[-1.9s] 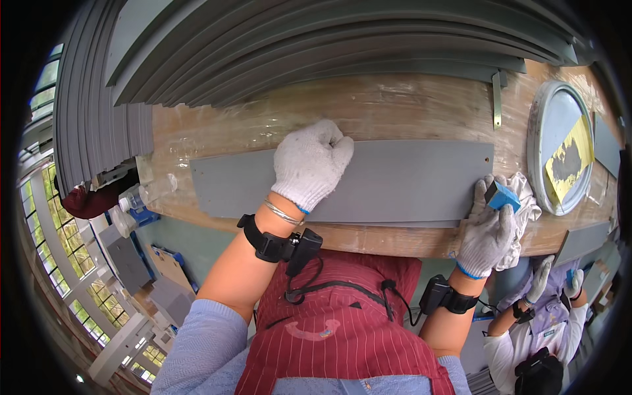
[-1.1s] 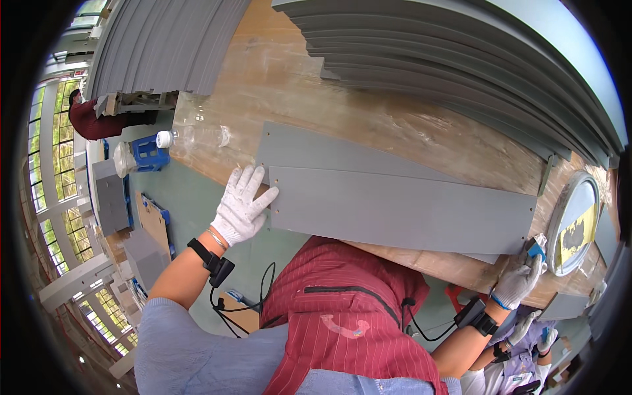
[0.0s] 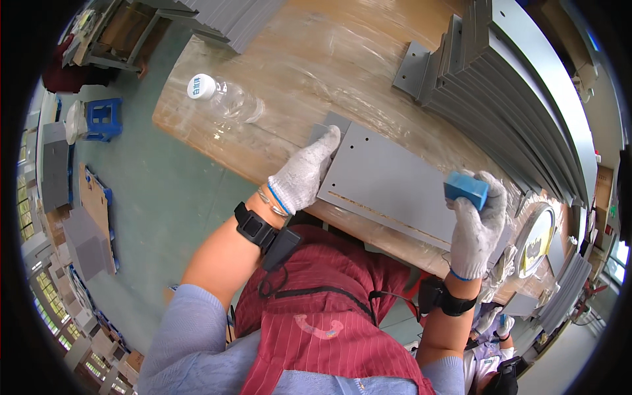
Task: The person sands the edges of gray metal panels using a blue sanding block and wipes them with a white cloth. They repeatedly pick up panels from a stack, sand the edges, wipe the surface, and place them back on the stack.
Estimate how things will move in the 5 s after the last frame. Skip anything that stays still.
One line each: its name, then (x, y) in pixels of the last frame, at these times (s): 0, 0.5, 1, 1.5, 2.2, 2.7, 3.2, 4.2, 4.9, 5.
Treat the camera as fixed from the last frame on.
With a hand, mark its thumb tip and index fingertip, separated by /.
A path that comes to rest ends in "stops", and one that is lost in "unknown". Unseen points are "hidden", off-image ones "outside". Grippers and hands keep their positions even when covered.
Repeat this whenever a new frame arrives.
gray grooved panel: (415, 197) (403, 193) (426, 188) (415, 187) (428, 203) (425, 204) (428, 205) (430, 219) (412, 210) (411, 210)
blue sanding block: (465, 190) (379, 107) (348, 171) (380, 218) (353, 238) (361, 245) (368, 250) (482, 272) (505, 277) (505, 275)
left hand: (333, 128)/(359, 148) (310, 121)/(380, 151) (309, 123)/(376, 154) (355, 151)/(387, 159) (368, 201)/(383, 186) (357, 206)/(375, 193) (362, 198)/(373, 190) (324, 165)/(333, 167) (310, 155)/(309, 153) (312, 155)/(310, 153)
right hand: (459, 200)/(478, 174) (375, 122)/(382, 94) (348, 189)/(345, 156) (367, 233)/(385, 205) (339, 248)/(360, 230) (347, 253)/(366, 235) (352, 257)/(374, 245) (476, 269)/(490, 275) (507, 279)/(508, 279) (507, 277)/(507, 274)

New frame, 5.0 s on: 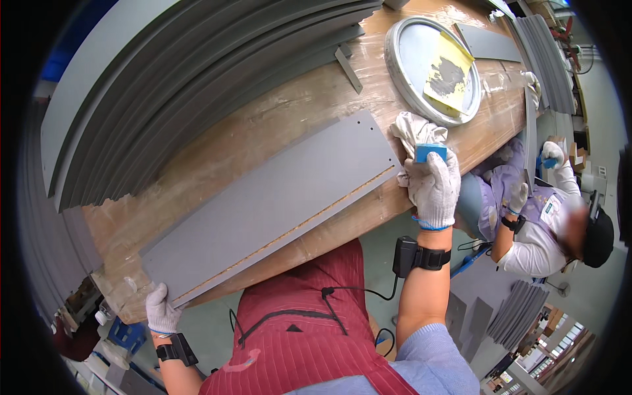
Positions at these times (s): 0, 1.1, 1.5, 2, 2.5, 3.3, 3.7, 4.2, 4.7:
gray grooved panel: (281, 204) (248, 223) (214, 238) (205, 244) (207, 243) (269, 221) (275, 218) (262, 227) (258, 229)
blue sanding block: (431, 154) (317, 132) (181, 218) (137, 245) (145, 243) (268, 154) (361, 106) (259, 157) (207, 198)
left hand: (160, 282)/(167, 273) (179, 280)/(174, 266) (183, 271)/(182, 258) (193, 267)/(190, 255) (183, 271)/(181, 256) (174, 284)/(169, 265) (173, 286)/(167, 268) (175, 284)/(170, 268) (176, 283)/(171, 265)
right hand: (434, 155)/(436, 147) (330, 135)/(327, 113) (195, 220)/(189, 202) (146, 247)/(141, 229) (153, 245)/(149, 230) (276, 156)/(280, 140) (360, 114)/(364, 98) (268, 168)/(265, 149) (216, 203)/(210, 185)

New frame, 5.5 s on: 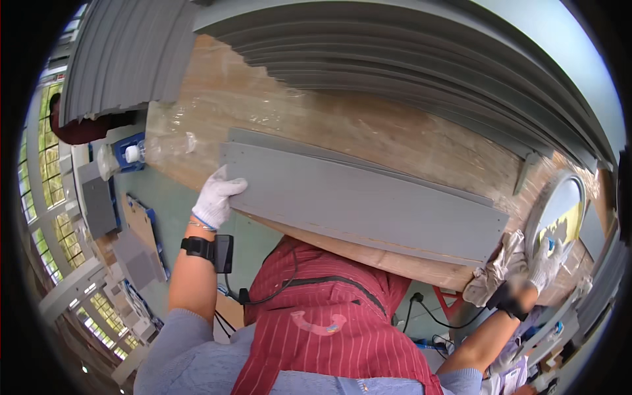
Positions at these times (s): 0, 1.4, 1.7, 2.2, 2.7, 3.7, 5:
gray grooved panel: (365, 204) (326, 193) (354, 205) (342, 198) (350, 209) (363, 206) (106, 6)
white cloth: (497, 269) (497, 269) (507, 260) (474, 230) (289, 168) (499, 209) hidden
left hand: (243, 182)/(247, 163) (263, 191)/(268, 167) (253, 186)/(261, 164) (248, 188)/(253, 161) (265, 191)/(270, 164) (239, 190)/(250, 158) (118, 255)/(134, 185)
right hand: (546, 239)/(558, 240) (444, 230)/(449, 235) (500, 266)/(514, 263) (483, 227)/(499, 219) (250, 147)/(256, 121) (478, 225)/(497, 218) unknown

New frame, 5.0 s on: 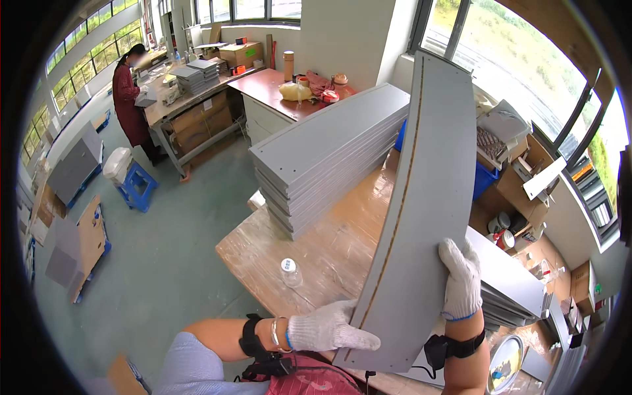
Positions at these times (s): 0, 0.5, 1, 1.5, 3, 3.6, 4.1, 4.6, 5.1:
gray grooved panel: (425, 207) (333, 151) (334, 133) (340, 108) stops
white cloth: hidden (475, 367) (475, 367) (475, 367) (447, 363) (444, 345) (450, 335) (456, 319) (486, 342)
plain gray panel: (378, 349) (378, 349) (378, 349) (378, 349) (388, 351) (403, 357) stops
tall stack of gray panels: (509, 286) (509, 286) (509, 286) (509, 286) (509, 286) (480, 281) (482, 276) (479, 259) (469, 258)
left hand: (375, 337)/(382, 305) (267, 141)/(272, 133) (277, 127)/(275, 127) (301, 312)/(307, 297) (322, 327)/(327, 310) (389, 299)/(390, 294) (392, 289)/(395, 275) (403, 263)/(405, 251) (401, 267)/(399, 262)
right hand: (442, 242)/(435, 231) (358, 137)/(361, 138) (304, 184)/(316, 161) (429, 338)/(436, 331) (434, 359)/(445, 357) (474, 336)/(473, 328) (475, 327)/(474, 320) (477, 310)/(474, 305) (494, 348)/(495, 341)

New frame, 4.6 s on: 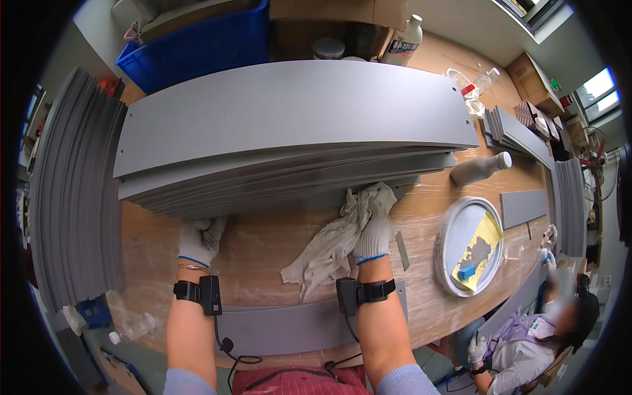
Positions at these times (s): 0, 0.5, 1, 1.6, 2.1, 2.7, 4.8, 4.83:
white cloth: (341, 237) (401, 269) (215, 315) (424, 315) (428, 325) stops
plain gray panel: (301, 328) (301, 328) (307, 315) (300, 313) (302, 327) stops
left hand: (206, 224)/(206, 202) (201, 237)/(205, 225) (200, 307)/(187, 287) (193, 301)/(184, 283) (254, 303)/(253, 284) outside outside outside
right hand: (373, 200)/(363, 193) (424, 272)/(423, 255) (217, 331)/(218, 321) (422, 319)/(440, 311) (441, 391)/(447, 387) outside outside outside

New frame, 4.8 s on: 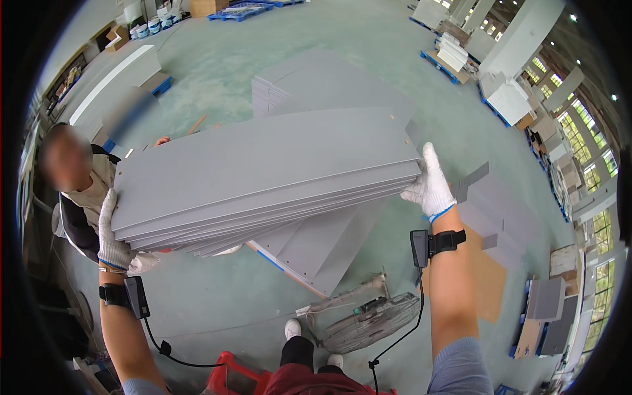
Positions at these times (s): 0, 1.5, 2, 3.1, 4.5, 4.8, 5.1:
bundle of gray panels: (267, 178) outside hidden hidden hidden hidden hidden

